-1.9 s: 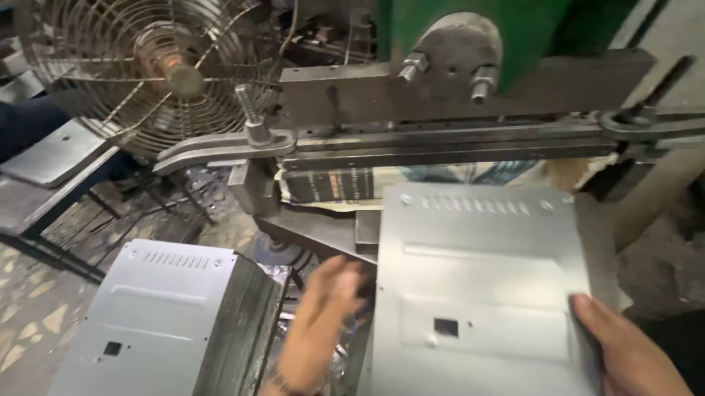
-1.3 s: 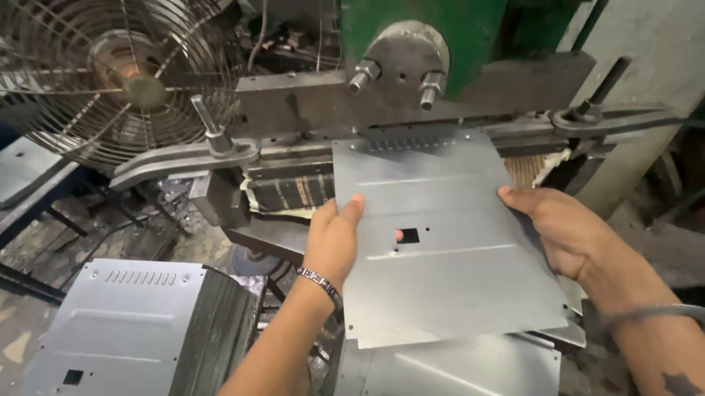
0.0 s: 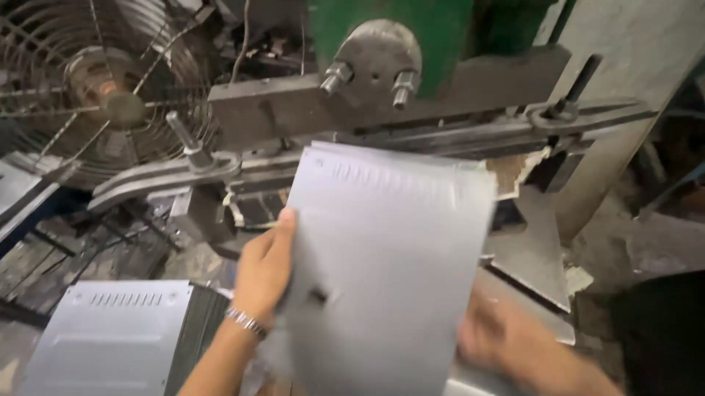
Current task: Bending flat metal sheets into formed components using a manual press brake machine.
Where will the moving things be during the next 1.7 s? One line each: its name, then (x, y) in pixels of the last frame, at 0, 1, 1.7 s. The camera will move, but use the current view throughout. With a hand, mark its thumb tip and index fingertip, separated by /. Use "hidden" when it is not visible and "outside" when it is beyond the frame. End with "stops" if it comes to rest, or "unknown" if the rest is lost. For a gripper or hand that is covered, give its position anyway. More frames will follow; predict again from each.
vented grey metal sheet: (380, 275) (415, 256) (431, 243)
left hand: (291, 223)/(298, 246) (330, 234)/(326, 220) (352, 214)/(355, 207)
right hand: (471, 284)/(455, 268) (485, 256)/(465, 258) (501, 231)/(483, 240)

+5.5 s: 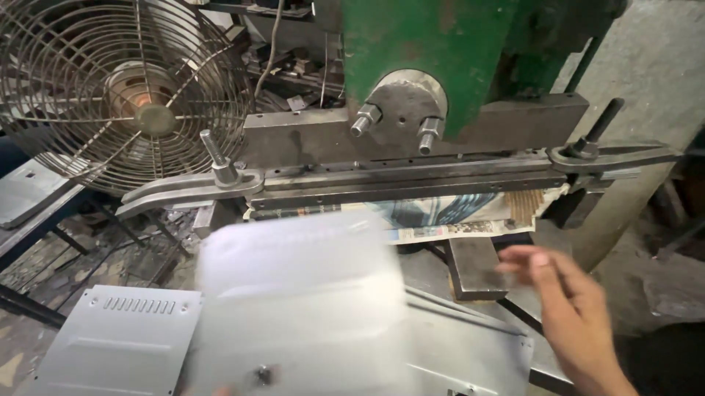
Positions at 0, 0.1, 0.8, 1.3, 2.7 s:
vented grey metal sheet: hidden hidden (453, 277) (452, 275) (439, 273)
right hand: (537, 259)/(520, 247) (527, 260)/(498, 259) (511, 248)/(498, 262) (510, 250)/(496, 260) (502, 244)/(486, 262)

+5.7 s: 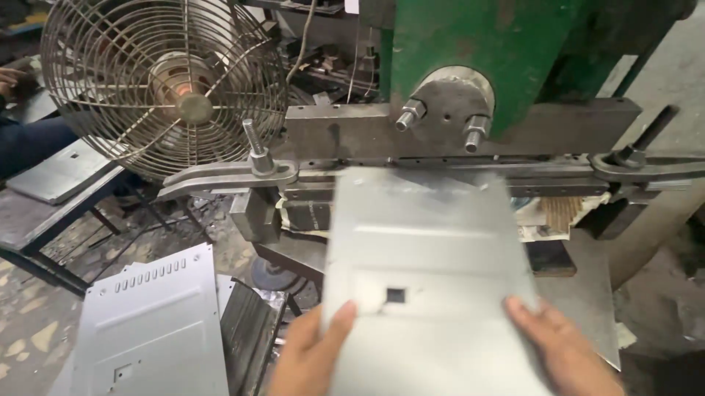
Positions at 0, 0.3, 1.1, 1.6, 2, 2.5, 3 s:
vented grey metal sheet: (430, 291) (485, 276) (489, 277) (432, 327) (443, 326) (505, 268) (510, 273)
left hand: (345, 312)/(359, 302) (403, 279)/(419, 285) (397, 282)/(404, 285) (372, 231)/(357, 271) (472, 266)/(451, 226) (396, 234)/(402, 230) (401, 238)/(410, 231)
right hand: (521, 323)/(513, 301) (551, 266)/(533, 281) (545, 273)/(525, 267) (595, 340)/(522, 336) (488, 321)/(458, 312) (570, 259)/(540, 266) (572, 263)/(540, 270)

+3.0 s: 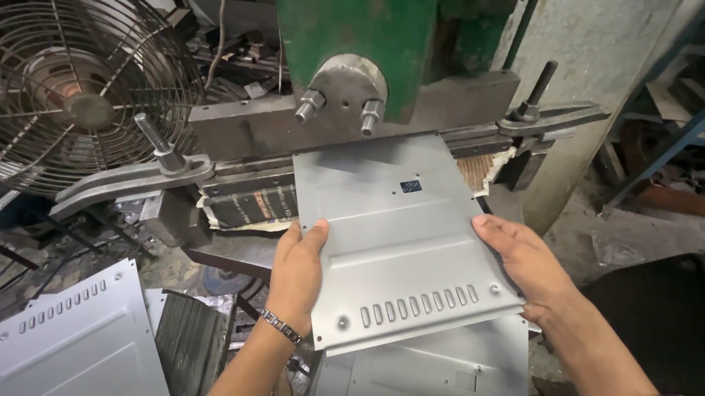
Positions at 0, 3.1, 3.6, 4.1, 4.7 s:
vented grey metal sheet: (402, 240) hidden (390, 321) (391, 325) (385, 347)

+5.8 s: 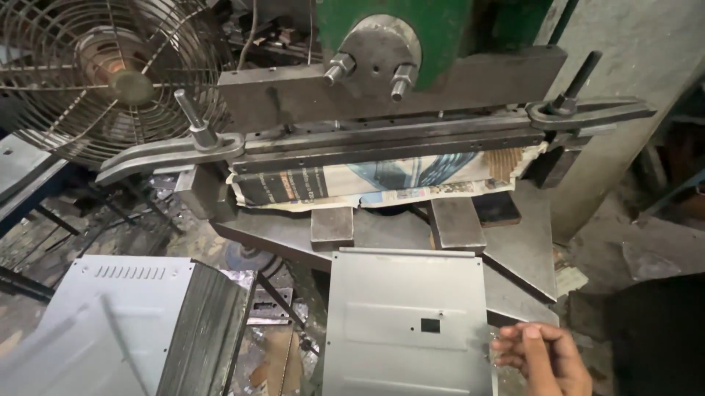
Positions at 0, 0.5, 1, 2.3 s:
vented grey metal sheet: hidden (287, 278) (416, 224) (342, 309)
right hand: (535, 332)/(527, 329) (460, 293)/(425, 296) (498, 222)/(481, 234) (429, 268)/(435, 198)

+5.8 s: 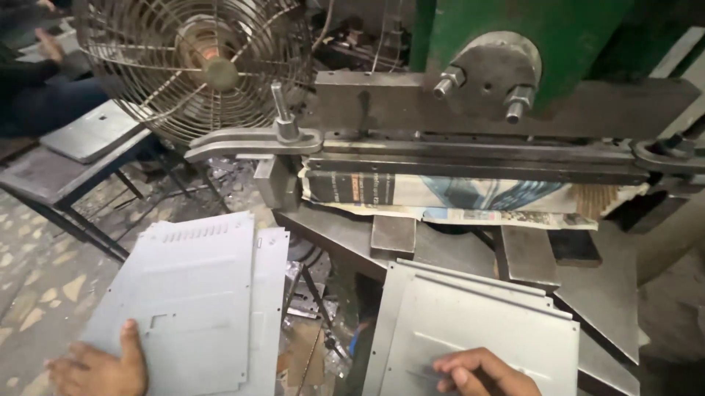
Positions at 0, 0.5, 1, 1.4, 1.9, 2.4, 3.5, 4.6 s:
vented grey metal sheet: (176, 308) (233, 299) (334, 282) (500, 255) (502, 254) (498, 253) (497, 252) (485, 249)
right hand: (458, 366)/(452, 367) (476, 367)/(468, 369) (557, 284)/(489, 295) (571, 237)/(549, 243) (569, 238)/(549, 239) (577, 241)/(553, 234) (587, 262)/(556, 261) (571, 267)/(554, 255)

